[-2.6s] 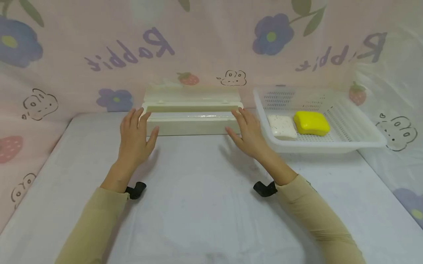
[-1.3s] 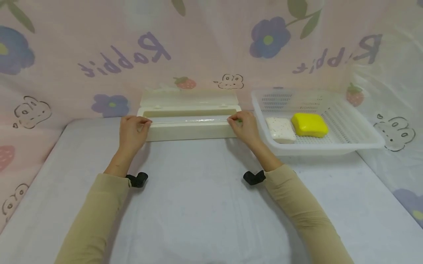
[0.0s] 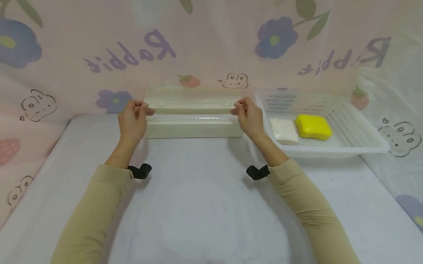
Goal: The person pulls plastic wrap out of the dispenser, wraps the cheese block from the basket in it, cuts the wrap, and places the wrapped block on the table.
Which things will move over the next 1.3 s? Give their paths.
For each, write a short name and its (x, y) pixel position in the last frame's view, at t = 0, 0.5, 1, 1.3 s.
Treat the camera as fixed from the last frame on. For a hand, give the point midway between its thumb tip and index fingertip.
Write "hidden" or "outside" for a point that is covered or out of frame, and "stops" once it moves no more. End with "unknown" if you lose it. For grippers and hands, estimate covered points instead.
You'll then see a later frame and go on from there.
clear plastic wrap sheet: (192, 112) (193, 108) (193, 103) hidden
left hand: (146, 104) (143, 95) (139, 86) unknown
right hand: (238, 104) (241, 95) (245, 86) unknown

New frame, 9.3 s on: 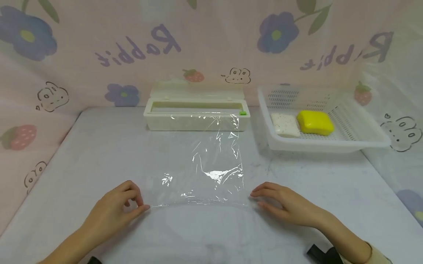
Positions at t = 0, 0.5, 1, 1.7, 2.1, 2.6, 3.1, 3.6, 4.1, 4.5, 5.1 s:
white speckled cheese block: (285, 125) (285, 125) (285, 125) (285, 125) (285, 125) (285, 125) (285, 123) (285, 124) (289, 101) (278, 94) (233, 111)
left hand: (145, 211) (144, 189) (150, 199) (144, 191) stops
right hand: (258, 204) (257, 187) (275, 153) (298, 109) (294, 107) (286, 115) (285, 124) (286, 124) (295, 100) (284, 94) (240, 114)

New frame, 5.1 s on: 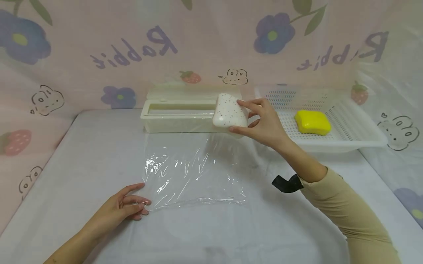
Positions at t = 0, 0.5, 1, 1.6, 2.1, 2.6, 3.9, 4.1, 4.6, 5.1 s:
clear plastic wrap sheet: (195, 163) (194, 163) (194, 163) (195, 163) (194, 162) (194, 163) (192, 154) stops
white speckled cheese block: (230, 113) (208, 133) (193, 155) (195, 160) stops
left hand: (144, 195) (144, 195) (144, 196) (144, 195) (144, 196) (143, 196) (138, 188) (140, 178) (146, 161) (146, 156)
right hand: (237, 115) (212, 136) (196, 155) (197, 160) (199, 162) (220, 177) (244, 178) (243, 172) (238, 160) (235, 156)

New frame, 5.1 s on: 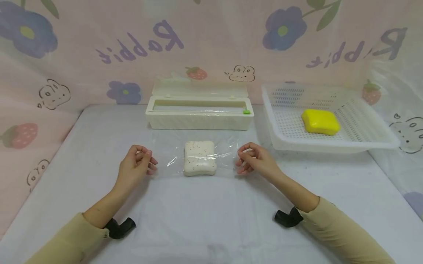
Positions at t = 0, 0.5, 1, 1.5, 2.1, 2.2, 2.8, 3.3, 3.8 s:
left hand: (151, 153) (153, 161) (151, 163) (151, 161) (189, 170) (189, 169) (190, 167) (189, 168) (190, 155)
right hand: (241, 154) (240, 160) (242, 160) (247, 153) (213, 170) (210, 171) (208, 168) (208, 166) (209, 152)

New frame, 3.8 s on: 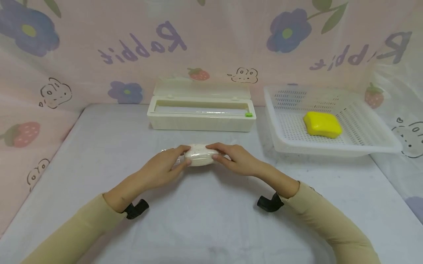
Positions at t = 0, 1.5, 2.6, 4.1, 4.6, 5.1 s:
clear plastic wrap sheet: (200, 147) (199, 128) (199, 130) (203, 129) stops
white speckled cheese block: (201, 155) (200, 128) (201, 130) stops
left hand: (191, 157) (177, 124) (162, 128) (151, 110) (155, 102) (211, 103)
right hand: (211, 154) (216, 120) (231, 129) (248, 113) stops

